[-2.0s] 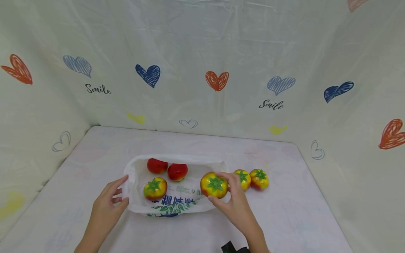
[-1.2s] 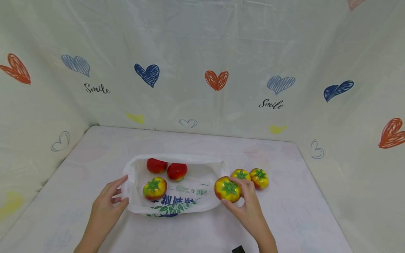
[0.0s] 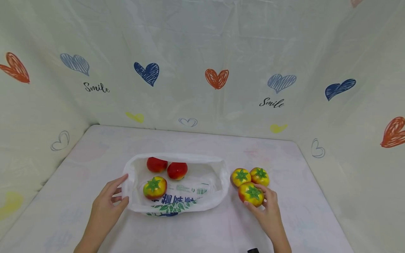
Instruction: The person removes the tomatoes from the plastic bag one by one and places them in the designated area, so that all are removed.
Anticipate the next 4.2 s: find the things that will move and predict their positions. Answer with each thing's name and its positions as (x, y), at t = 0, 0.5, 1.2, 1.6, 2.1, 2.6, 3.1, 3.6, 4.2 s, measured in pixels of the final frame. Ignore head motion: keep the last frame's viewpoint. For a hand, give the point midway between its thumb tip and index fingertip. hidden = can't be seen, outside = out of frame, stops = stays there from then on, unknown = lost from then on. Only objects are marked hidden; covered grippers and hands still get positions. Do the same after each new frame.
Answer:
right hand: (249, 195) (255, 197) (255, 198) (257, 198) (258, 198) (260, 193) (254, 190) (235, 188) (209, 189)

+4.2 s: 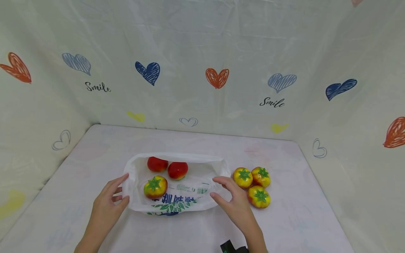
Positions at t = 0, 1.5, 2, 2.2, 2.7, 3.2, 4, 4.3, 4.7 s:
right hand: (210, 189) (161, 189) (155, 189) (154, 187) (151, 187) (150, 187) (151, 188) (152, 187) (155, 188)

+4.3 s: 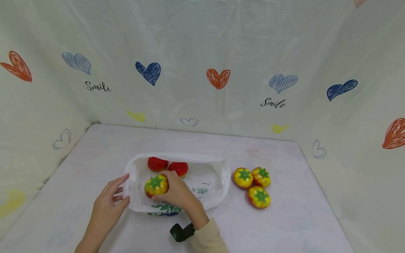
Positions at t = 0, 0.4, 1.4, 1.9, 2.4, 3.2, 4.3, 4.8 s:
yellow-red tomato with green top: (156, 186) (160, 187) (180, 188) (199, 188) (220, 189) (241, 191) (244, 197) (245, 197)
right hand: (152, 188) (156, 189) (175, 189) (196, 189) (219, 189) (241, 192) (245, 198) (246, 199)

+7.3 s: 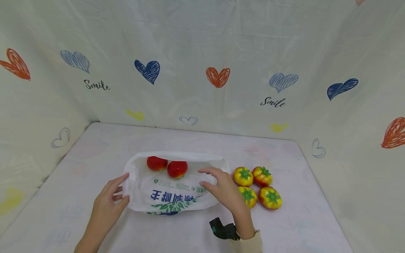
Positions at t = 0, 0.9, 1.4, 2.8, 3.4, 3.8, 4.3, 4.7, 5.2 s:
red-yellow tomato with green top: (177, 169) (177, 169) (175, 167) (173, 164) (176, 168) (175, 171) (176, 174) (177, 177) (178, 179)
right hand: (197, 179) (175, 176) (173, 171) (168, 161) (169, 162) (169, 168) (170, 173) (171, 175) (172, 176)

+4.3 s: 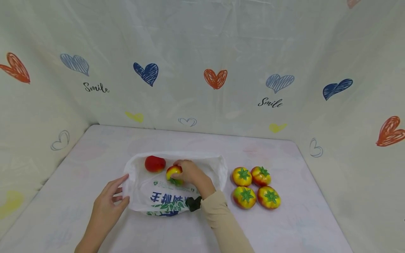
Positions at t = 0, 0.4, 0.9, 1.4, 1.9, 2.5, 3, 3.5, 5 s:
red-yellow tomato with green top: (175, 175) (176, 178) (177, 179) (179, 180) (185, 181) (199, 185) (212, 190) (226, 193) (266, 207)
right hand: (170, 173) (171, 175) (171, 177) (174, 175) (185, 175) (201, 180) (215, 185) (232, 188) (276, 205)

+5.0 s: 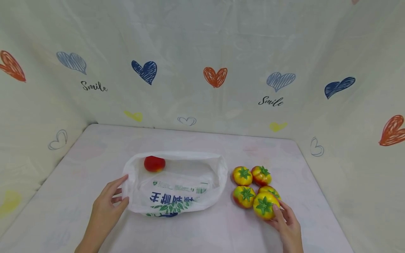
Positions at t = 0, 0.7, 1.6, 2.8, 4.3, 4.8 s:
red-yellow tomato with green top: (266, 206) (295, 198) (285, 192) (278, 190) (279, 189) hidden
right hand: (277, 204) (308, 198) (297, 191) (287, 189) (293, 179) (261, 176)

